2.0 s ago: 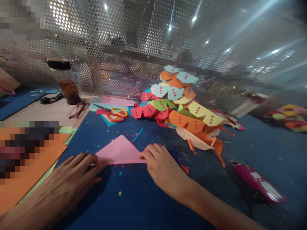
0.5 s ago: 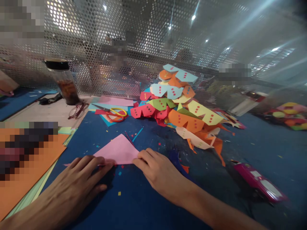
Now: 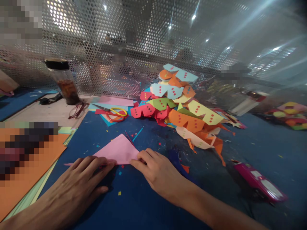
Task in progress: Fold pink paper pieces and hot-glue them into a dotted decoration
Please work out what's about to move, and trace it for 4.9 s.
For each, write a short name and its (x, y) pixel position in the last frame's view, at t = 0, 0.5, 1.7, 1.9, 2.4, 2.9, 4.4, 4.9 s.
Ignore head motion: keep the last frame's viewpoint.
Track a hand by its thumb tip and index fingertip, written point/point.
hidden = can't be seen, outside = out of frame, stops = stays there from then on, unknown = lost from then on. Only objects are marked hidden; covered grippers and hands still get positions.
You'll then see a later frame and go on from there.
left hand: (107, 184)/(116, 165) (110, 185)/(119, 165) (114, 188)/(119, 167) (115, 189)/(119, 166) (113, 187)/(118, 166) (111, 188)/(117, 167) unknown
right hand: (143, 166)/(133, 165) (142, 168)/(128, 163) (138, 160)/(138, 163) (141, 158)/(142, 162) (151, 159)/(147, 162) (156, 162)/(147, 163) (162, 163)/(145, 162) (161, 163)/(146, 164)

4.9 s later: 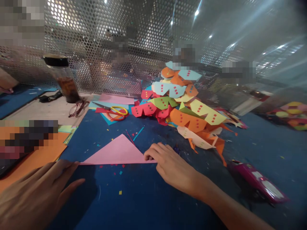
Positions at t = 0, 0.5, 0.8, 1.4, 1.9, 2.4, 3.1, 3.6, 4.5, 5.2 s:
pink folded paper: (119, 153) (118, 153) (117, 147) (124, 137) (135, 167) (138, 185) (124, 167) (121, 173) (123, 169) (125, 169)
right hand: (162, 163)/(147, 163) (141, 162)/(143, 163) (141, 158)/(143, 162) (134, 169)/(137, 172) (155, 140)/(147, 150) (147, 148)/(151, 159) (143, 166)/(134, 163) (131, 183)/(134, 181) (130, 174)/(133, 174) (131, 171)/(134, 171)

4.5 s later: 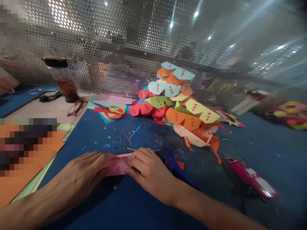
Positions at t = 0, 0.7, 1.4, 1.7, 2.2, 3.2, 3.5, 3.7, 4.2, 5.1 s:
left hand: (107, 168)/(116, 162) (108, 197)/(121, 167) (109, 200)/(120, 170) (109, 202)/(120, 168) (109, 202)/(120, 170) (111, 205)/(120, 172) (111, 204)/(121, 173) (110, 204)/(121, 175) (111, 203)/(122, 175) (106, 202)/(117, 175)
right hand: (125, 169)/(128, 169) (127, 166)/(129, 166) (127, 168)/(124, 165) (127, 168)/(125, 166) (127, 166)/(124, 166) (125, 170)/(123, 165) (124, 173)/(123, 165) (124, 172)/(123, 164) (131, 171)/(123, 163) (137, 172)/(122, 163)

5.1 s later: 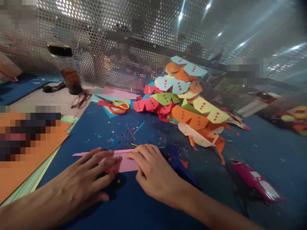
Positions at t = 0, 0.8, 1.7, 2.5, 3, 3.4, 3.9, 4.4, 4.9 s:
left hand: (110, 196)/(121, 170) (108, 194)/(119, 171) (116, 194)/(127, 171) (110, 199)/(122, 169) (106, 197)/(123, 170) (103, 195)/(120, 170) (102, 192)/(118, 169) (105, 184)/(120, 167) (106, 180)/(118, 168)
right hand: (141, 168)/(126, 158) (127, 168)/(128, 162) (132, 168)/(128, 160) (141, 168)/(127, 159) (143, 168)/(127, 159) (145, 169)/(128, 161) (145, 169)/(129, 161) (140, 153)/(135, 153) (137, 151)/(137, 152)

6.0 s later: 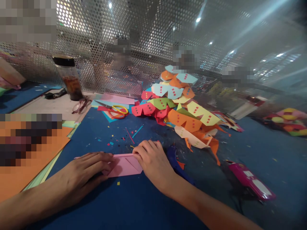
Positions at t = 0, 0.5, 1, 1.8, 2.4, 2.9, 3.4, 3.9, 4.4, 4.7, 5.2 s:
pink folded paper: (122, 165) (122, 166) (117, 171) (113, 151) (93, 132) (95, 132) (92, 128) (95, 132) (104, 144) (103, 143) (94, 130)
red and yellow scissors: (113, 109) (113, 109) (113, 109) (113, 109) (113, 109) (115, 108) (116, 107) (141, 141) (127, 151) (125, 156) (125, 167)
left hand: (104, 174)/(115, 167) (103, 167)/(114, 162) (104, 161)/(106, 166) (99, 149)/(98, 154) (80, 135)/(82, 137) (81, 133)/(84, 137) (78, 129)/(82, 134) (82, 136)/(83, 139) (91, 145)/(90, 150) (90, 144)/(90, 149) (80, 132)/(81, 137)
right hand: (135, 153)/(136, 156) (135, 153)/(135, 158) (133, 156)/(131, 160) (157, 136)/(152, 136) (123, 114)/(122, 113) (116, 114)/(117, 109) (116, 115)/(123, 117) (136, 156)/(140, 146) (123, 173)/(125, 155) (119, 179)/(126, 166) (133, 186)/(132, 181)

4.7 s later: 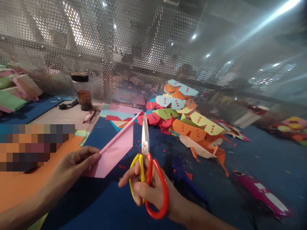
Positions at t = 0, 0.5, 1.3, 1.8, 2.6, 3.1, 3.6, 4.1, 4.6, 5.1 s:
pink folded paper: (114, 153) (106, 140) (105, 139) (111, 147) (114, 150) (113, 151) (114, 151) (113, 152) (111, 154) (103, 146)
red and yellow scissors: (146, 165) (140, 175) (141, 177) (136, 178) (134, 179) (134, 179) (134, 179) (136, 179) (135, 181) (142, 181)
left hand: (103, 154)/(101, 158) (95, 142)/(93, 147) (93, 141)/(93, 146) (98, 147)/(98, 153) (100, 149)/(101, 155) (100, 151)/(101, 156) (100, 151)/(100, 156) (100, 151)/(100, 157) (101, 151)/(99, 161) (96, 145)/(93, 153)
right hand: (133, 188)/(138, 175) (144, 196)/(143, 191) (144, 186)/(152, 191) (142, 189)/(149, 193) (140, 188)/(149, 193) (141, 187)/(149, 193) (141, 186)/(149, 193) (144, 187)/(151, 193) (143, 189)/(149, 194) (151, 187)/(156, 193)

